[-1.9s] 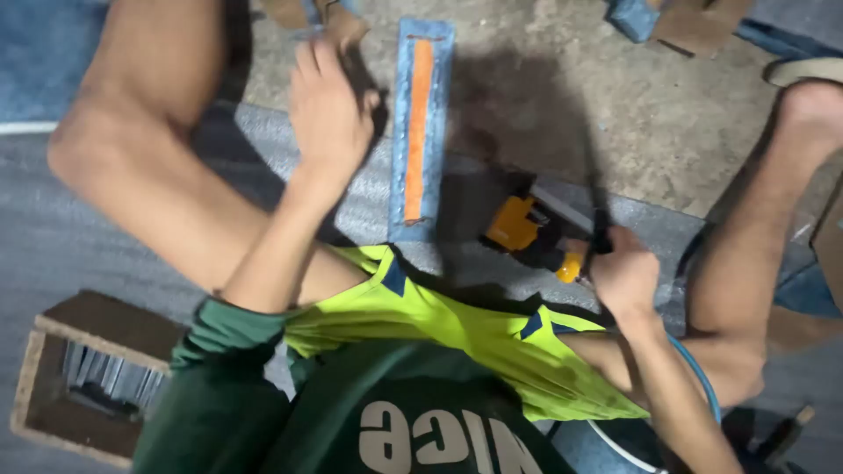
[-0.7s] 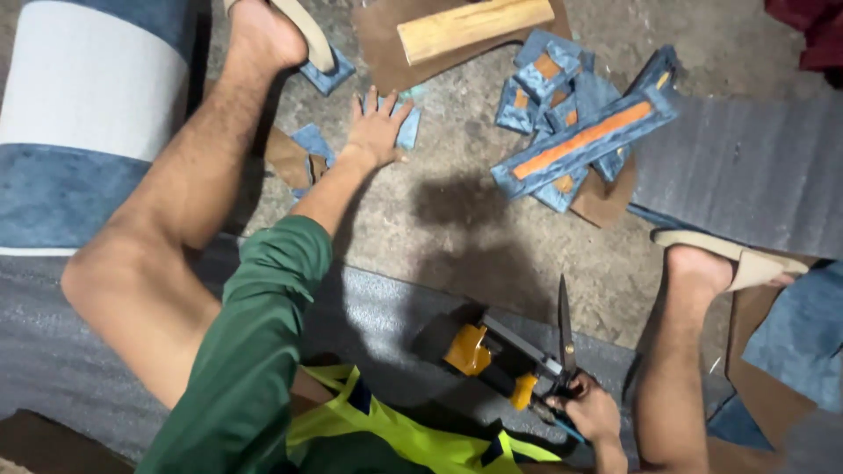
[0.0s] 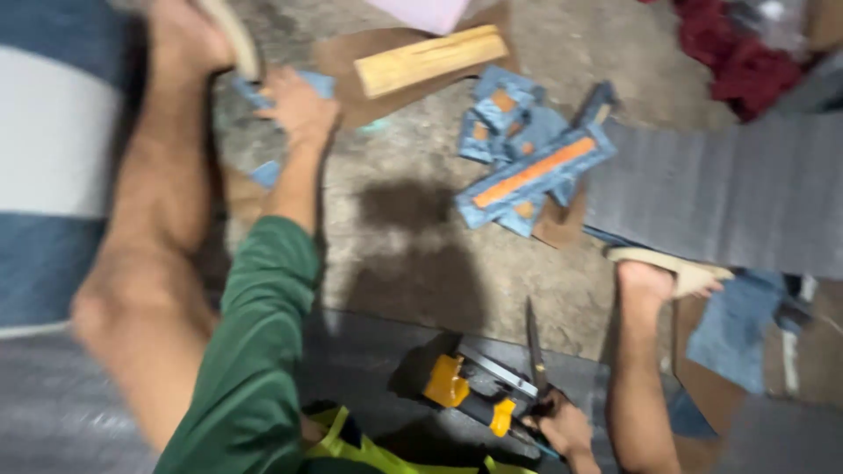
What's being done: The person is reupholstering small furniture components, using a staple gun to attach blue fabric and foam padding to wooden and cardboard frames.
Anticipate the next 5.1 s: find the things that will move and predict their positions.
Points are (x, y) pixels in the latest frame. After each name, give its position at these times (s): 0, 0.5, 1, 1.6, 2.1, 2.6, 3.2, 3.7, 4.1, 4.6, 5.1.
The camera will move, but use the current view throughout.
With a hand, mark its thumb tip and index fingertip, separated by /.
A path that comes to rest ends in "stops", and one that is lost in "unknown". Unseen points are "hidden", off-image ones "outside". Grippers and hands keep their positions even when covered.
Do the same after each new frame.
black-handled scissors: (539, 369) (561, 377) (550, 378) (549, 371) (552, 378) (560, 366) stops
wooden plank: (431, 61) (431, 61) (431, 61) (432, 67) (406, 226) (388, 224) (388, 224) (408, 231) (446, 259) (457, 288) (452, 273)
long blue fabric piece with brown backing: (411, 76) (411, 76) (411, 76) (425, 79) (397, 229) (376, 234) (395, 236) (406, 246) (413, 269) (437, 285) (432, 274)
long blue upholstered panel with orange stripe: (535, 172) (535, 172) (535, 172) (535, 172) (535, 172) (535, 172) (556, 117) (547, 136) stops
small blue upholstered square: (314, 87) (390, 118) (558, 140) (544, 134) (544, 134) (544, 134) (544, 134) (544, 134) (544, 134) hidden hidden
small blue upholstered square: (257, 90) (373, 92) (583, 120) (583, 120) (583, 120) (583, 120) (583, 120) hidden hidden hidden hidden
pile of small blue upholstered squares: (510, 125) (510, 125) (510, 125) (510, 125) (510, 125) (510, 125) (520, 84) (528, 113) (528, 113) hidden hidden
left hand: (334, 97)/(278, 66) (402, 135)/(374, 91) (544, 126)/(537, 80) (360, 113)/(352, 118) (380, 322)/(374, 320) (309, 255)/(295, 240) (367, 215)/(356, 215) (384, 225)/(387, 223) (431, 236)/(428, 237) (463, 264)/(461, 264) (365, 245)/(353, 223)
right hand: (526, 419)/(543, 405) (550, 431)/(564, 413) (550, 430)/(564, 402) (538, 423)/(551, 403) (536, 408)/(550, 407) (489, 215)/(498, 217) (506, 136)/(503, 163) (425, 261)/(428, 266) (432, 290)/(434, 292) (422, 301)/(428, 307) (466, 287)/(458, 248)

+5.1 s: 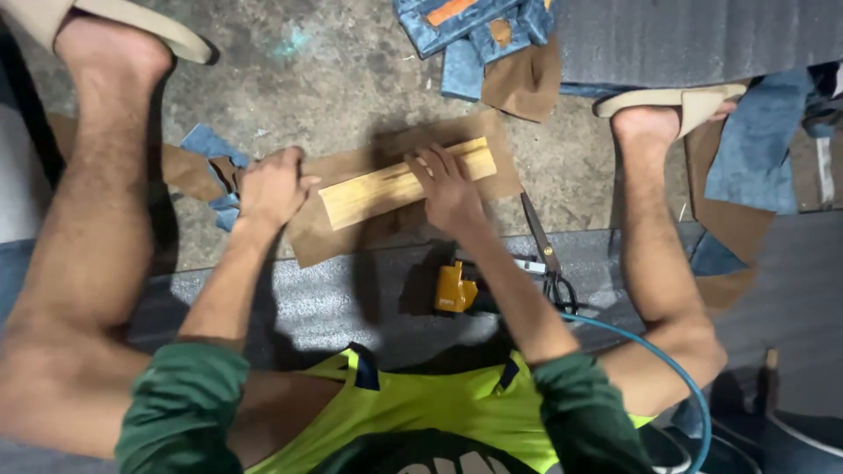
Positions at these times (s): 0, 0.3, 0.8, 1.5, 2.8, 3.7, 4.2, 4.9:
yellow pneumatic staple gun: (474, 287) (474, 287) (474, 287) (474, 287) (474, 287) (473, 271) (506, 151) (499, 148)
wooden plank: (407, 183) (398, 177) (407, 155) (386, 172) (389, 179) (391, 170) stops
long blue fabric piece with brown backing: (402, 192) (389, 187) stops
left hand: (318, 178)/(298, 159) (279, 179)/(258, 160) (275, 179)/(262, 170) (272, 178)/(263, 170) (277, 183)/(265, 177) (416, 142)/(417, 133) (417, 162)/(421, 151) (408, 185)/(417, 158)
right hand: (431, 195)/(411, 156) (431, 187)/(401, 154) (444, 182)/(422, 137) (421, 187)/(388, 146) (421, 193)/(389, 157) (461, 304)/(475, 270) (510, 143)/(506, 170) (497, 135)/(499, 163)

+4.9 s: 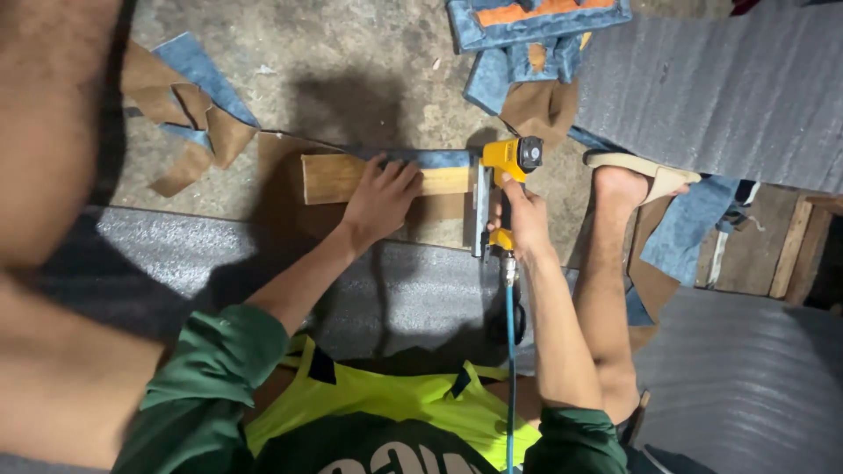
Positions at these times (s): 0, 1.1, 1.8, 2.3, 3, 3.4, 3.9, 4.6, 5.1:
yellow pneumatic staple gun: (501, 187) (453, 195) (444, 170) (433, 167) (385, 172) (427, 193) (462, 285) stops
wooden plank: (386, 178) (407, 167) (399, 161) (400, 158) (404, 158) (403, 160) (381, 171) stops
long blue fabric piece with brown backing: (375, 191) (399, 177) (394, 171) (395, 169) (400, 170) (395, 171) (374, 178) (358, 177) (366, 173)
left hand: (402, 198)/(418, 174) (354, 148)/(358, 135) (323, 164)/(328, 150) (323, 160)/(330, 150) (307, 146)/(305, 130) (313, 144)/(316, 125) (396, 220)/(396, 188) (386, 203)/(391, 195) (413, 179)/(404, 160)
right hand: (506, 175)/(500, 203) (457, 196)/(453, 202) (441, 170)/(441, 184) (431, 173)/(427, 182) (381, 176)/(385, 197) (424, 204)/(424, 212) (437, 302)/(469, 286) (429, 307)/(466, 288) (431, 310)/(469, 287)

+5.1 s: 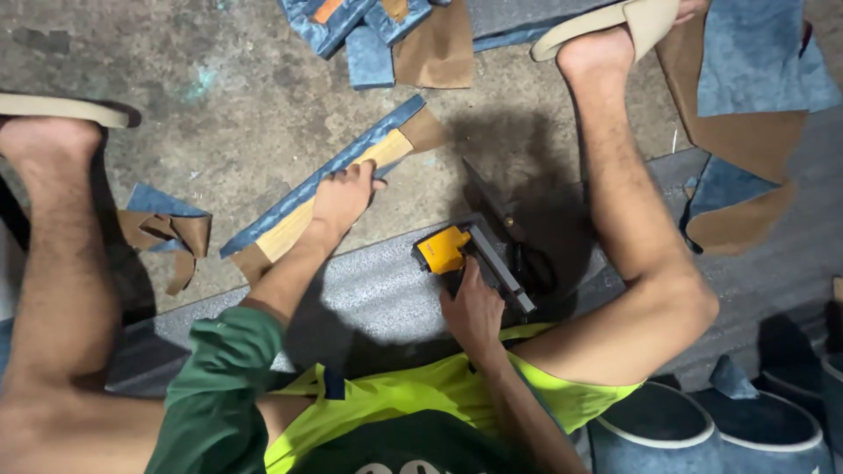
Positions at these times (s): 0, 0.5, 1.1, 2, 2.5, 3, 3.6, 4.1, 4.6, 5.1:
yellow pneumatic staple gun: (464, 263) (465, 257) (450, 191) (406, 169) (442, 215) (402, 157) (387, 174) (383, 194) (437, 209) (409, 190)
wooden plank: (335, 195) (328, 195) (316, 208) (315, 200) (324, 185) (294, 187) (302, 186) (290, 190) (238, 139) (255, 125)
long blue fabric piece with brown backing: (335, 198) (334, 196) (328, 207) (329, 194) (336, 181) (313, 179) (320, 178) (309, 179) (257, 125) (276, 115)
left hand: (379, 180)/(364, 167) (400, 150)/(387, 143) (380, 147)/(371, 135) (363, 121)/(363, 109) (358, 184)/(352, 175) (336, 168)/(331, 169) (323, 159)/(319, 155) (315, 181)/(298, 165) (289, 174)/(250, 154) (285, 165)/(269, 164)
right hand: (443, 294)/(472, 257) (441, 292)/(475, 253) (441, 202)/(450, 198) (405, 182)/(405, 184) (446, 227)/(447, 233) (406, 170)/(406, 166) (390, 191)/(393, 188) (388, 209)/(389, 212) (447, 222)/(446, 226) (411, 205)/(410, 208)

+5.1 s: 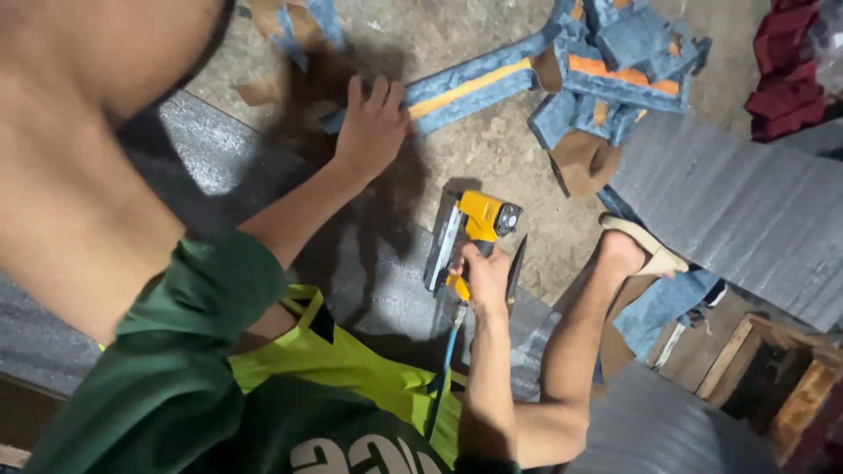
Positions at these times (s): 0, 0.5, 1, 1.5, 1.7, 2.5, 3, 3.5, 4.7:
yellow pneumatic staple gun: (474, 237) (466, 171) (457, 156) (435, 170) (423, 172) (424, 179) (405, 177) (442, 284) (489, 299)
wooden plank: (448, 96) (434, 91) (422, 93) (423, 93) (423, 93) (408, 107) (416, 105) (408, 115) (358, 242)
long blue fabric piece with brown backing: (445, 99) (431, 93) (420, 94) (419, 95) (419, 95) (406, 109) (413, 107) (404, 118) (346, 237)
left hand: (409, 131)/(394, 116) (421, 128)/(399, 118) (405, 123)/(393, 121) (385, 112)/(386, 98) (382, 104)/(385, 99) (340, 143)/(336, 129) (348, 136)/(342, 130) (389, 154)/(386, 95) (393, 275)/(424, 258)
right hand: (465, 247)/(463, 249) (456, 185)/(455, 182) (448, 172)/(448, 173) (427, 188)/(429, 188) (415, 191)/(419, 194) (415, 200)/(413, 198) (402, 199)/(402, 199) (420, 304)/(451, 286) (439, 285)/(443, 260)

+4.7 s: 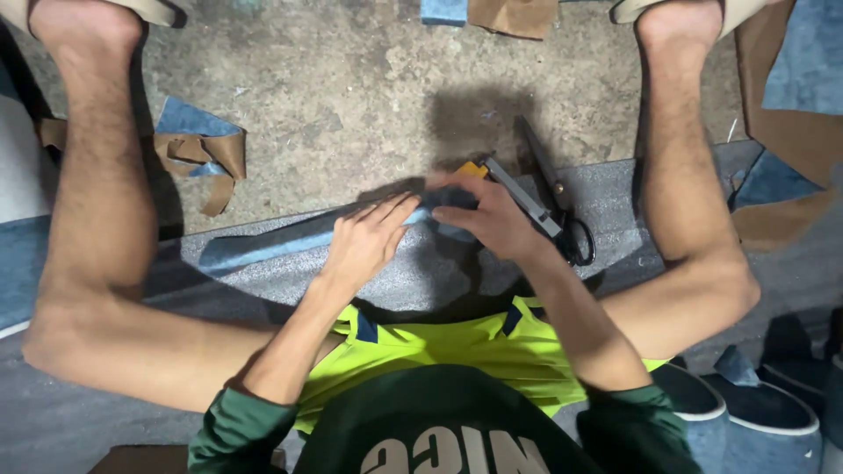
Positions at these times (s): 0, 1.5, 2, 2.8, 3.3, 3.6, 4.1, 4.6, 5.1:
yellow pneumatic staple gun: (501, 191) (501, 191) (501, 191) (493, 206) (484, 151) (463, 131) (456, 133) (453, 133) (488, 154)
wooden plank: (349, 226) (328, 224) (301, 207) (343, 179) (306, 139) (304, 137) (318, 128) (312, 130) (384, 180)
long blue fabric piece with brown backing: (336, 230) (334, 218) (309, 188) (362, 166) (300, 140) (299, 138) (315, 131) (310, 132) (374, 173)
left hand: (404, 228)/(416, 197) (383, 204)/(367, 174) (329, 194)/(301, 158) (387, 114)/(382, 91) (415, 148)/(405, 129) (406, 136)/(394, 130) (401, 140)/(404, 117) (400, 142)/(410, 125) (464, 209)/(482, 193)
right hand: (437, 214)/(431, 187) (388, 203)/(370, 185) (332, 183)/(341, 199) (444, 213)/(461, 192) (493, 179)/(500, 159) (482, 158)/(478, 149) (479, 158)/(476, 148) (473, 155)/(478, 134) (440, 215)/(455, 177)

